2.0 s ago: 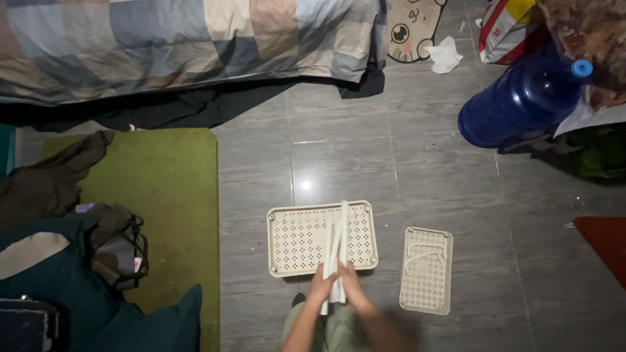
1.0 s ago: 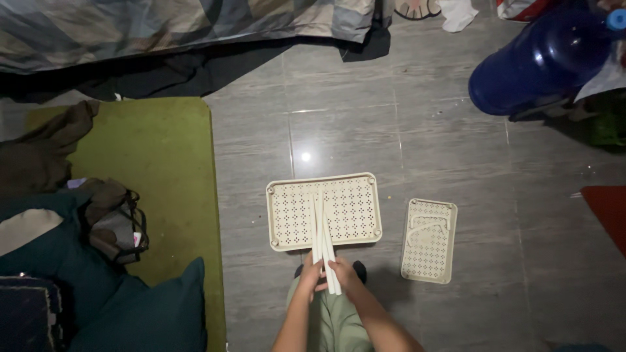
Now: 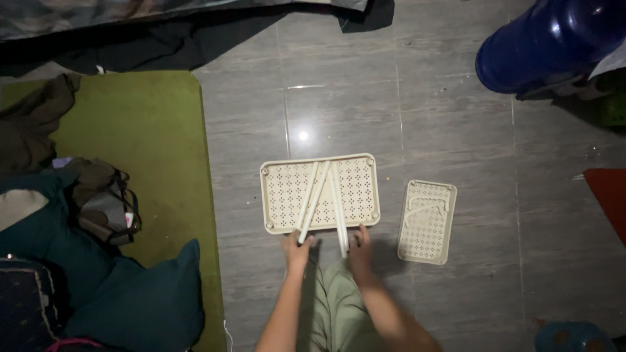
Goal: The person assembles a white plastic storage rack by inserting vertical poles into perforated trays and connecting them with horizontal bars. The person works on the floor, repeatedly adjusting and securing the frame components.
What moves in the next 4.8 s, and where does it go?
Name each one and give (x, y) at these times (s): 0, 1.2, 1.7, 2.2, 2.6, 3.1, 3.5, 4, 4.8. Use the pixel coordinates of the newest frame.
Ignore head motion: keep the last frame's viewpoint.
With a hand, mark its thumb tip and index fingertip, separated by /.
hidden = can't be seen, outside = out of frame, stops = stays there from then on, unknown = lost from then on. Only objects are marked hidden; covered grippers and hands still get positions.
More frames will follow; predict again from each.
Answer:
white plastic pole: (341, 207) (341, 207) (341, 207) (358, 195) (399, 229) (393, 231) (378, 226) stops
left hand: (309, 233)/(293, 225) (371, 166)/(377, 143) (300, 274)/(293, 260) (314, 261)/(311, 260) (303, 267)/(303, 266) (295, 271)/(295, 270) (298, 270)/(299, 270) (291, 260)/(290, 260) (311, 245)/(309, 243)
right hand: (351, 236)/(359, 221) (377, 140)/(333, 134) (348, 238)/(349, 241) (365, 215)/(370, 214) (418, 239)/(424, 238) (415, 241)/(414, 239) (391, 242)/(391, 235) (391, 241)/(391, 235) (389, 235)/(392, 231)

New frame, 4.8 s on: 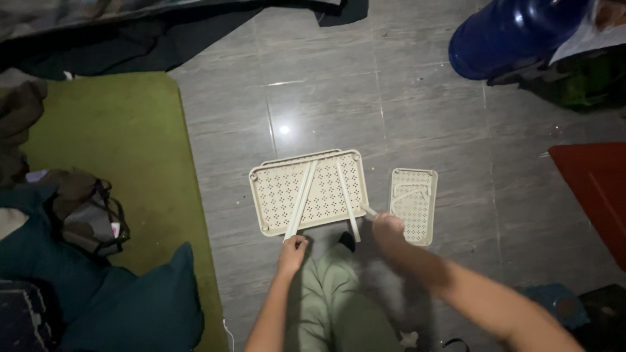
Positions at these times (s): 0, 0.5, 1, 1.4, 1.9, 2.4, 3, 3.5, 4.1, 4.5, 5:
white two-tier plastic rack: (308, 194) (301, 195) (302, 194) (312, 181) (314, 174) (316, 192) (317, 200) (323, 198) (311, 191) stops
white plastic pole: (375, 214) (363, 216) (362, 215) (369, 207) (370, 202) (372, 214) hidden hidden (379, 214) (378, 212) (380, 218)
white plastic pole: (348, 201) (348, 201) (348, 201) (348, 201) (356, 173) (311, 193) (305, 207) (312, 206) (302, 202) (294, 214) (294, 214)
white plastic pole: (297, 202) (297, 202) (303, 192) (326, 170) (344, 179) (297, 195) (273, 205) (294, 202) (286, 201) (278, 210) (278, 210)
white plastic pole: (304, 199) (304, 199) (305, 196) (324, 181) (341, 192) (295, 199) (290, 209) (298, 204) (294, 201) (289, 211) (289, 211)
left hand: (306, 241)/(303, 240) (275, 232)/(268, 229) (306, 227)/(284, 215) (334, 201)/(324, 202) (349, 194)/(330, 189) (292, 224)/(273, 217) (284, 212)/(265, 209) (297, 217)/(279, 211) (286, 226)/(269, 217) (305, 234)/(302, 235) (304, 231)/(308, 231)
right hand: (382, 226)/(384, 221) (367, 233)/(367, 229) (362, 228)/(363, 224) (364, 228)/(365, 225) (366, 227)/(365, 225) (365, 226)/(364, 226) (360, 243)/(361, 241) (358, 244)/(358, 242) (377, 233)/(376, 231) (381, 224)/(380, 224) (386, 226)/(386, 228)

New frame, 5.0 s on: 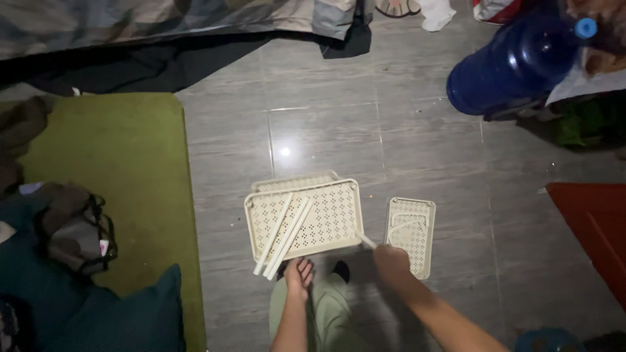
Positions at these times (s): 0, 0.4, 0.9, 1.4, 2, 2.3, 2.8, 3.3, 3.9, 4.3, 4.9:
white two-tier plastic rack: (304, 219) (305, 217) (311, 208) (304, 188) (317, 177) (314, 172) (318, 190) (312, 195) stops
white plastic pole: (376, 246) (381, 242) (383, 243) (375, 214) (389, 204) (388, 193) (385, 214) (380, 222) stops
white plastic pole: (291, 240) (310, 239) (326, 254) (326, 254) (326, 254) (326, 254) (326, 254) (326, 254) (334, 240) (338, 247) (358, 226)
white plastic pole: (274, 234) (301, 242) (305, 161) (305, 161) (305, 161) (305, 161) (305, 161) (298, 167) (301, 169) (286, 187) (323, 221)
white plastic pole: (287, 237) (305, 239) (281, 155) (281, 155) (281, 155) (281, 155) (281, 155) (280, 167) (288, 181) (309, 177) (330, 193)
black caster wheel: hidden hidden hidden hidden hidden (361, 199) (357, 231) stops
left hand: (299, 256)/(303, 256) (301, 250)/(302, 252) (289, 248)/(276, 250) (298, 238)/(301, 238) (297, 236)/(297, 237) (296, 231)/(297, 233) (291, 194)/(284, 187) (289, 178)/(287, 159) (298, 174)/(294, 164) (301, 180)/(297, 174) (321, 196)/(322, 188)
right hand: (383, 254)/(383, 256) (390, 251)/(390, 245) (395, 244)/(398, 248) (382, 215)/(388, 207) (400, 205)/(403, 206) (399, 195)/(399, 194) (371, 213)/(366, 195) (350, 247)/(349, 242) (346, 257)/(345, 250) (344, 258)/(345, 252) (328, 203)/(330, 193)

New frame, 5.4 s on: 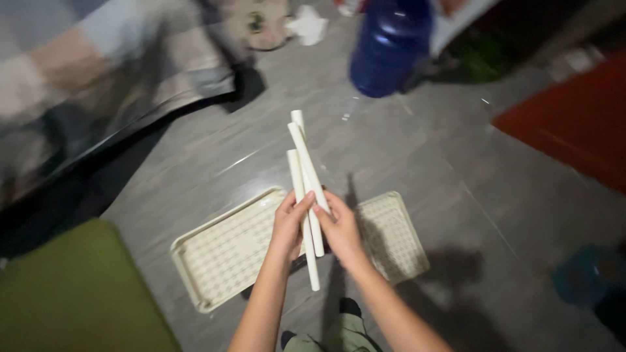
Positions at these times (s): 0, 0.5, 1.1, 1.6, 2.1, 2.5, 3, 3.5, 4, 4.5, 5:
white two-tier plastic rack: (238, 250) (238, 250) (238, 250) (238, 250) (215, 256) (237, 260) (259, 268) (223, 277) (182, 284) (217, 263) (219, 281)
white plastic pole: (296, 196) (296, 196) hidden hidden (268, 299) (130, 305) outside outside outside outside outside
white plastic pole: (311, 174) (550, 241) (445, 257) (422, 232) (398, 239) stops
white plastic pole: (304, 220) (466, 253) (406, 259) (390, 235) (390, 235) (390, 235) (390, 235) (390, 235) hidden hidden hidden
white plastic pole: (308, 186) (480, 230) (413, 246) (388, 230) (388, 230) (388, 230) (388, 230) (388, 230) hidden hidden hidden
black caster wheel: (332, 241) (332, 241) (332, 241) (332, 241) (334, 266) (345, 228) (344, 238) (310, 247) (327, 262) (333, 253) (308, 279)
left hand: (311, 195)/(317, 189) (432, 242)/(430, 237) (380, 261)/(378, 258) (359, 256)/(356, 254) (289, 245)/(299, 243) (312, 263)/(313, 263) (288, 262)/(300, 249) (239, 271)/(238, 256) (218, 258)/(194, 257) (192, 233)/(205, 236) (228, 250)/(231, 242)
right hand: (317, 207)/(317, 192) (436, 256)/(440, 248) (400, 283)/(406, 281) (388, 274)/(390, 268) (332, 275)/(335, 262) (345, 240)/(339, 238) (345, 238)/(334, 235) (319, 238)/(304, 230) (336, 255)/(320, 246) (326, 285)/(320, 240) (302, 322)/(292, 273)

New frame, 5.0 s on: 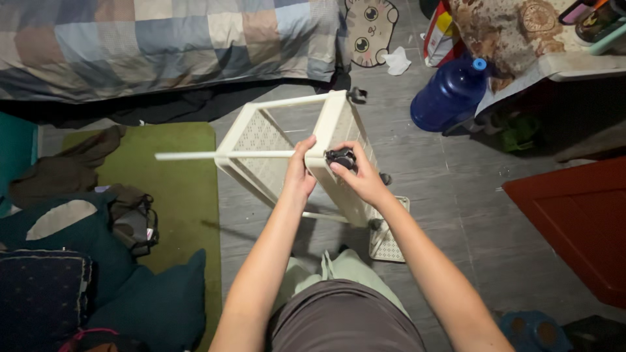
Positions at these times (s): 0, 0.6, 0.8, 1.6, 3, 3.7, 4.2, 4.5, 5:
white two-tier plastic rack: (293, 158) (286, 157) (286, 155) (282, 148) (289, 142) (271, 122) (298, 133) (307, 142) (322, 155)
white plastic pole: (186, 155) (169, 136) (167, 137) (150, 116) (165, 100) (135, 65) (199, 55) (216, 55) (297, 53)
black caster wheel: (341, 159) (340, 161) (340, 162) (352, 169) (357, 173) (355, 182) (346, 195) (348, 200) (339, 191)
left hand: (310, 140)/(311, 140) (318, 138)/(306, 151) (317, 139)/(307, 150) (327, 141)/(315, 153) (330, 142)/(316, 154) (333, 144)/(319, 154) (336, 157)/(323, 162) (327, 146)/(326, 158) (332, 177)/(327, 160)
right hand: (334, 167)/(338, 150) (333, 166)/(339, 150) (333, 166)/(340, 149) (349, 170)/(351, 156) (347, 177)/(351, 154) (344, 182)/(349, 169) (347, 178)/(345, 154) (344, 179)/(340, 144) (338, 174)/(343, 156)

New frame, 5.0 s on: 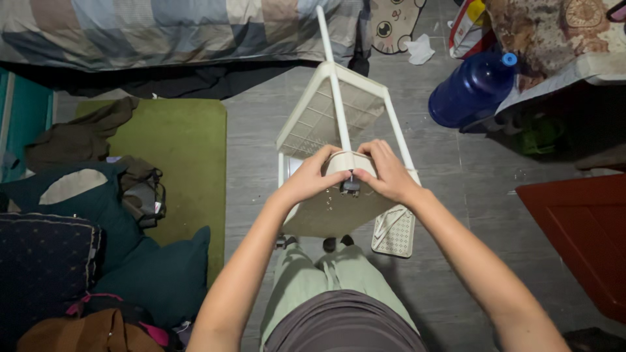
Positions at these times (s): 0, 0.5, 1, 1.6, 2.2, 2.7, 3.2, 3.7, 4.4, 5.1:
white two-tier plastic rack: (340, 152) (338, 164) (327, 164) (327, 171) (316, 172) (303, 156) (317, 162) (350, 168) (265, 163) (256, 197)
white plastic pole: (325, 34) (329, 57) (307, 53) (316, 66) (311, 61) (321, 26) (337, 28) (347, 32) (367, 113) (386, 168)
black caster wheel: (350, 185) (349, 190) (345, 184) (340, 185) (339, 193) (329, 217) (320, 242) hidden hidden hidden
left hand: (348, 175)/(343, 155) (347, 176)/(338, 165) (341, 173)/(334, 161) (342, 207)/(333, 163) (340, 213)/(332, 169) (326, 232)/(323, 187) (317, 250)/(311, 217) (331, 142)/(330, 146) (285, 151)/(276, 158) (306, 176)/(282, 178)
right hand: (354, 172)/(361, 153) (353, 174)/(353, 161) (349, 173)/(346, 154) (337, 194)/(345, 157) (336, 201)/(345, 166) (356, 148)/(351, 144) (322, 171)/(319, 164) (319, 183)/(319, 173) (353, 144)/(352, 122) (343, 176)/(348, 166)

